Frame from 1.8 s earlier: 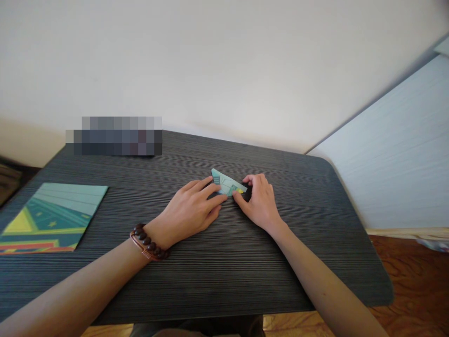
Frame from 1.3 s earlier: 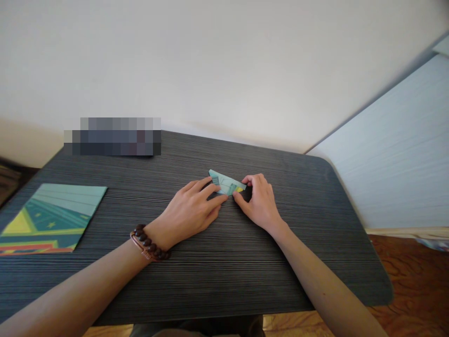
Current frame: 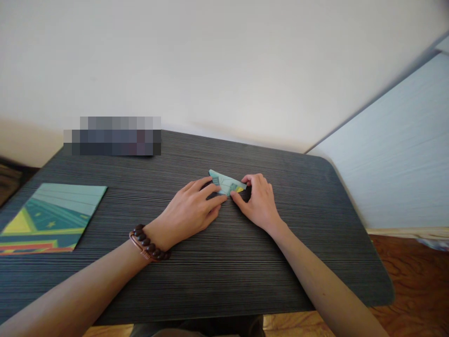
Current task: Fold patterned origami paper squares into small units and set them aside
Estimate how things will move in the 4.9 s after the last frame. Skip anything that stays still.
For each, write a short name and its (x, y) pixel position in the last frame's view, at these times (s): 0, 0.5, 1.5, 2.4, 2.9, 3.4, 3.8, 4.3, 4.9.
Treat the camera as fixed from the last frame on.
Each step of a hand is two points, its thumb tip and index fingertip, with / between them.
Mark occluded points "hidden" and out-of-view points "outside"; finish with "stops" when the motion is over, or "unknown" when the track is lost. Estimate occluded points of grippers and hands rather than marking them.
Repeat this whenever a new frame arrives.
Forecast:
folded green patterned origami paper: (226, 184) (223, 187) (223, 192) (223, 201) (222, 202) (223, 197) stops
left hand: (217, 205)/(227, 199) (219, 202)/(225, 200) (215, 194)/(221, 181) (216, 198)/(216, 196) (204, 200)/(219, 197) (208, 195)/(220, 192) (210, 197)/(216, 194) (212, 200)/(223, 194) (211, 199)/(222, 195)
right hand: (235, 193)/(242, 184) (238, 193)/(240, 183) (233, 194)/(235, 187) (234, 199)/(230, 197) (238, 200)/(228, 198) (238, 197)/(231, 192) (240, 200)/(232, 194) (233, 189)/(234, 191) (249, 190)/(240, 181)

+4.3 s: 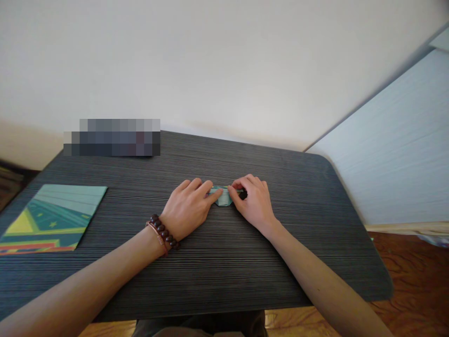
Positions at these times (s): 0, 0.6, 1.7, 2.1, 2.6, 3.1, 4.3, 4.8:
left hand: (211, 199)/(222, 193) (210, 198)/(221, 193) (219, 200)/(221, 189) (221, 198)/(221, 193) (217, 193)/(216, 192) (208, 195)/(218, 192) (202, 202)/(221, 194) (205, 204)/(221, 195)
right hand: (232, 188)/(233, 190) (248, 189)/(238, 180) (228, 200)/(231, 197) (231, 198)/(232, 197) (228, 198)/(228, 196) (232, 195)/(231, 194) stops

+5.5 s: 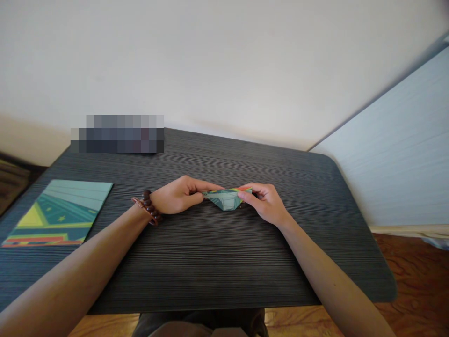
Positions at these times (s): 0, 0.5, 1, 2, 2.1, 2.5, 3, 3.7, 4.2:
folded green patterned origami paper: (226, 198) (226, 197) (226, 198) (225, 184) (225, 184) (225, 184) (224, 186) stops
left hand: (204, 199)/(226, 191) (214, 197)/(224, 189) (216, 193)/(222, 192) (215, 193)/(220, 189) (214, 192)/(217, 190) (214, 188)/(212, 189) (214, 188)/(209, 189) (212, 195)/(204, 192) (207, 191)/(202, 191)

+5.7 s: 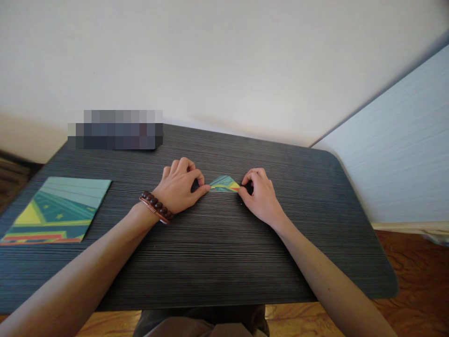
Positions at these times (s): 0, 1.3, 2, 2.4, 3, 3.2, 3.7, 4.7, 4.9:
folded green patterned origami paper: (224, 184) (233, 189) (234, 189) (230, 188) (221, 184) stops
left hand: (210, 187)/(201, 185) (218, 194)/(215, 189) (217, 194)/(214, 189) (213, 192)/(215, 187) (216, 188)/(219, 171) (221, 191)/(223, 184) (223, 189)/(223, 186) stops
right hand: (242, 188)/(244, 186) (242, 192)/(242, 169) (257, 191)/(243, 174) (253, 191)/(243, 175) (237, 193)/(234, 186) (236, 192)/(234, 191) stops

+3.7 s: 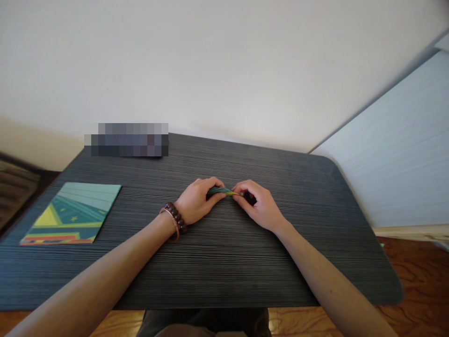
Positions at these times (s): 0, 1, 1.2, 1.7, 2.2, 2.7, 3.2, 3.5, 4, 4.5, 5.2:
left hand: (224, 194)/(224, 191) (224, 194)/(227, 192) (223, 191)/(224, 190) (224, 193)/(228, 192) (225, 195)/(226, 190) (225, 196)/(233, 191) (223, 196)/(232, 195) (222, 197)/(231, 195) (221, 192)/(217, 183) (219, 194)/(218, 188) (222, 196)/(224, 185)
right hand: (237, 198)/(235, 196) (238, 196)/(235, 195) (239, 195)/(234, 194) (240, 194)/(236, 190) (241, 194)/(237, 191) (239, 195)/(236, 191) (237, 197)/(237, 198) (236, 198)/(236, 199) (240, 192)/(241, 193) (240, 193)/(240, 193) (238, 195)/(244, 187)

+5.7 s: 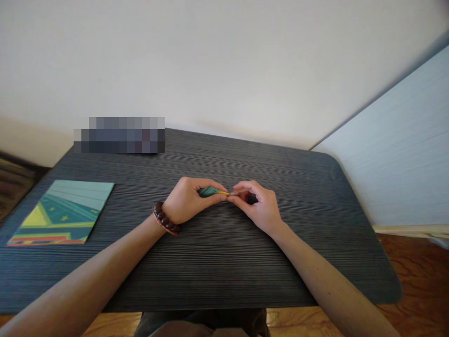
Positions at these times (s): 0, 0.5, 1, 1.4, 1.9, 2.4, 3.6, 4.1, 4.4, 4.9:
folded green patterned origami paper: (211, 192) (209, 195) (206, 198) (203, 206) (209, 198) (215, 188) (235, 190) stops
left hand: (227, 197)/(227, 194) (229, 199)/(228, 197) (228, 199)/(226, 203) (226, 202)/(225, 207) (226, 202)/(230, 202) (223, 197)/(224, 190) (220, 189)/(213, 187) (220, 189)/(216, 184) (219, 188)/(214, 182) (218, 187)/(216, 187)
right hand: (231, 200)/(234, 191) (231, 202)/(233, 198) (230, 208)/(229, 202) (230, 213)/(228, 208) (233, 201)/(232, 209) (239, 192)/(238, 197) (236, 198)/(233, 191) (238, 195)/(233, 190) stops

